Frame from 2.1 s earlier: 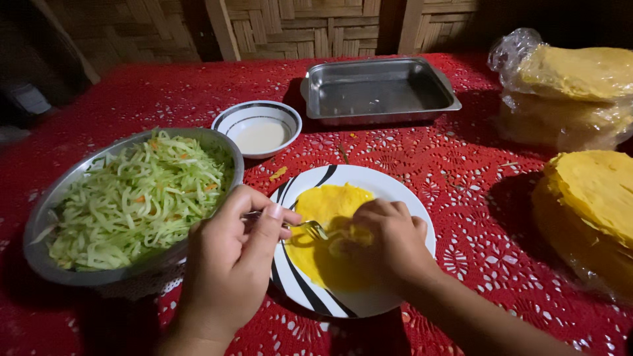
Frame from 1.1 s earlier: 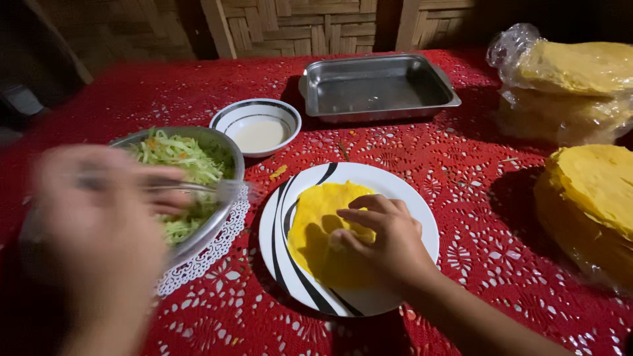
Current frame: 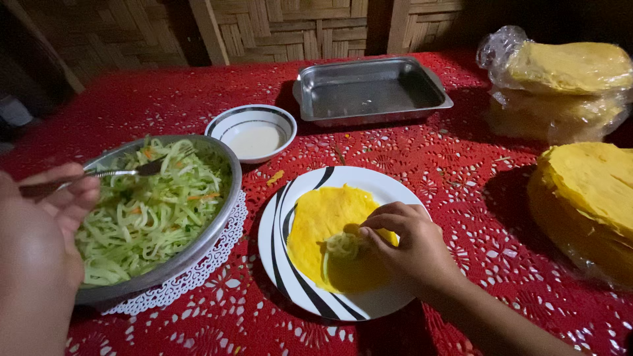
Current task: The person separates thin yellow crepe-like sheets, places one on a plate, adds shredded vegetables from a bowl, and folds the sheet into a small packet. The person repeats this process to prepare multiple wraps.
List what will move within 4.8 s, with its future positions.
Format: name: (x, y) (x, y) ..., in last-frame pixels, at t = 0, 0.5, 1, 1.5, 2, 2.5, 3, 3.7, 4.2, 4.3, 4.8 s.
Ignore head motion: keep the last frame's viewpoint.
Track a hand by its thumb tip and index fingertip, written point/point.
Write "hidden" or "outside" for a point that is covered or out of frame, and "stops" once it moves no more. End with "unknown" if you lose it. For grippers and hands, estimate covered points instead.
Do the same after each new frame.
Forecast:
metal fork: (99, 175) (250, 194) (323, 205) (104, 185) (133, 247) (150, 246) stops
left hand: outside/(51, 178) (207, 156)/(215, 162) (325, 184)/(321, 189) outside/(26, 166) (112, 275)/(99, 286) (320, 251)/(310, 222) (330, 265)/(322, 246) (335, 272)/(334, 247) (335, 246)/(330, 230) (313, 255)/(320, 237) (327, 279)/(324, 243)
right hand: (364, 234)/(365, 226) (376, 235)/(376, 226) (343, 238)/(342, 216) (345, 241)/(342, 228) (361, 248)/(353, 231) (359, 265)/(359, 240) (373, 264)/(373, 239) (366, 272)/(351, 241) (370, 260)/(366, 232) (372, 263)/(366, 228) (360, 277)/(345, 237)

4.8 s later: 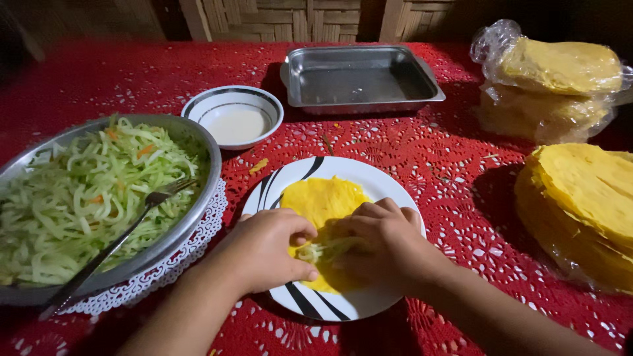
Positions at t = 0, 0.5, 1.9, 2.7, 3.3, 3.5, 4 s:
left hand: (314, 275)/(313, 237) (294, 275)/(285, 270) (320, 233)/(318, 215) (326, 254)/(331, 227) (325, 264)/(319, 223) (302, 258)/(310, 209) (299, 257)/(300, 217)
right hand: (347, 273)/(334, 231) (348, 270)/(332, 229) (359, 263)/(359, 224) (364, 259)/(356, 239) (382, 253)/(380, 228) (406, 244)/(403, 229) (374, 251)/(360, 242)

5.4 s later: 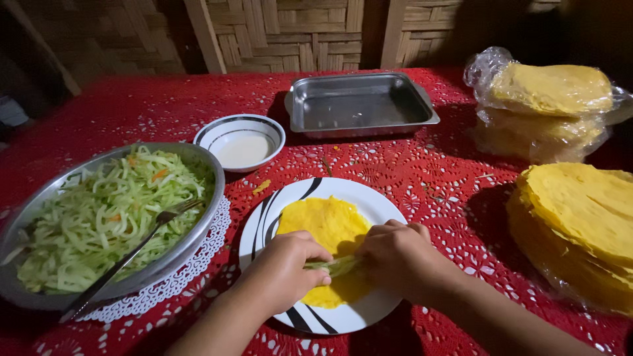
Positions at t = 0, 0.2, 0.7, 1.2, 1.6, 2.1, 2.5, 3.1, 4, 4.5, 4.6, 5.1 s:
left hand: (327, 280)/(328, 262) (337, 274)/(334, 258) (303, 255)/(309, 243) (318, 277)/(318, 259) (310, 281)/(302, 273) (295, 299)/(295, 292) (316, 288)/(312, 264) (331, 284)/(330, 254) (314, 315)/(309, 306) (312, 314)/(305, 304) (321, 323)/(315, 310) (322, 313)/(317, 306)
right hand: (365, 271)/(358, 260) (359, 274)/(356, 269) (357, 268)/(356, 260) (343, 276)/(344, 264) (346, 279)/(347, 270) (356, 290)/(351, 252) (360, 280)/(350, 255) (359, 287)/(351, 269) (389, 313)/(389, 257) (396, 316)/(397, 265) (398, 312)/(398, 265) (400, 301)/(388, 275)

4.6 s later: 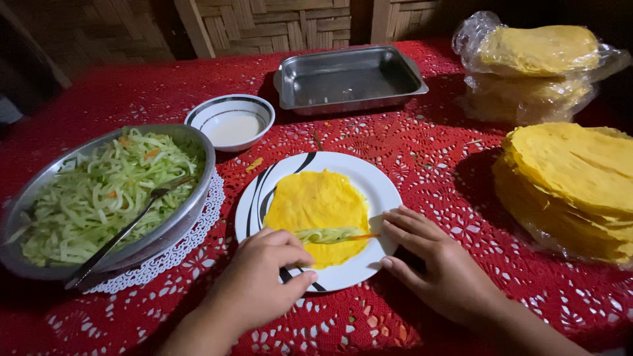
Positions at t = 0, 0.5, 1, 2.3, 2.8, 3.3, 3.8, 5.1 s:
left hand: (312, 277)/(306, 266) (313, 269)/(307, 263) (309, 264)/(304, 255) (281, 237)/(280, 217) (293, 242)/(296, 225) (309, 248)/(307, 222) (291, 264)/(295, 252) (302, 222)/(298, 219)
right hand: (385, 266)/(385, 223) (387, 256)/(376, 233) (383, 243)/(380, 231) (341, 242)/(348, 202) (362, 237)/(343, 225) (339, 248)/(330, 218) (353, 255)/(347, 233) (346, 241)/(340, 223)

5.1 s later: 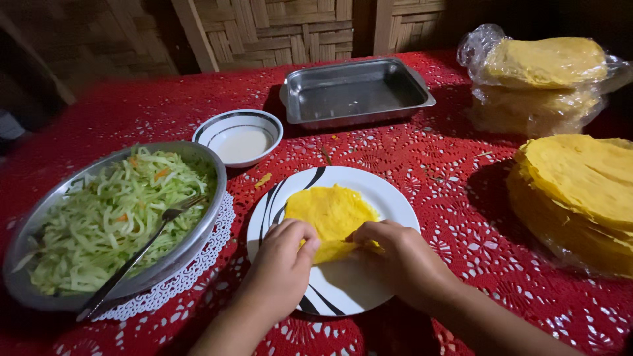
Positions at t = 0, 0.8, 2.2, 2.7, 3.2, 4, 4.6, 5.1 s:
yellow crepe wrapper: (329, 225) (326, 218) (319, 215) (322, 211) stops
left hand: (316, 241)/(312, 239) (326, 237)/(323, 235) (279, 241)/(284, 230) (314, 250)/(317, 232) (319, 247)/(318, 236) (311, 228)/(309, 226) (299, 244)/(307, 225) (286, 247)/(286, 235)
right hand: (361, 260)/(354, 242) (358, 242)/(353, 235) (341, 260)/(316, 242) (340, 257)/(321, 239) (355, 243)/(347, 228) (361, 226)/(357, 218) (325, 272)/(311, 226) (302, 276)/(305, 227)

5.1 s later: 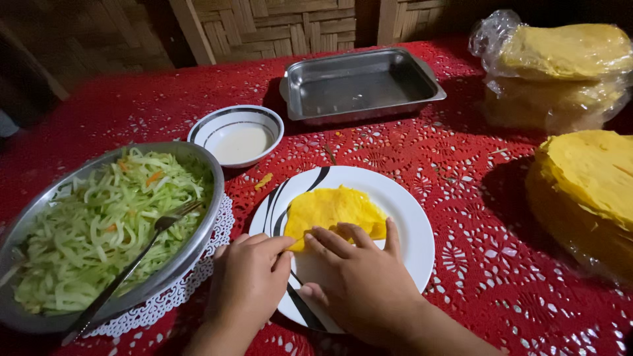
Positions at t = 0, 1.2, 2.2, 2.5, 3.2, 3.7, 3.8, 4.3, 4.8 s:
left hand: (289, 255)/(289, 241) (309, 248)/(318, 231) (352, 273)/(367, 235) (347, 267)/(358, 231) (314, 257)/(311, 219) (313, 250)/(314, 238) (313, 254)/(316, 245) (314, 252)/(322, 233) (313, 253)/(322, 238)
right hand: (306, 288)/(310, 235) (341, 275)/(330, 230) (389, 248)/(380, 237) (382, 245)/(372, 237) (372, 226)/(386, 215) (378, 244)/(369, 227) (374, 241)/(367, 229) (378, 264)/(346, 213) (376, 242)/(363, 225)

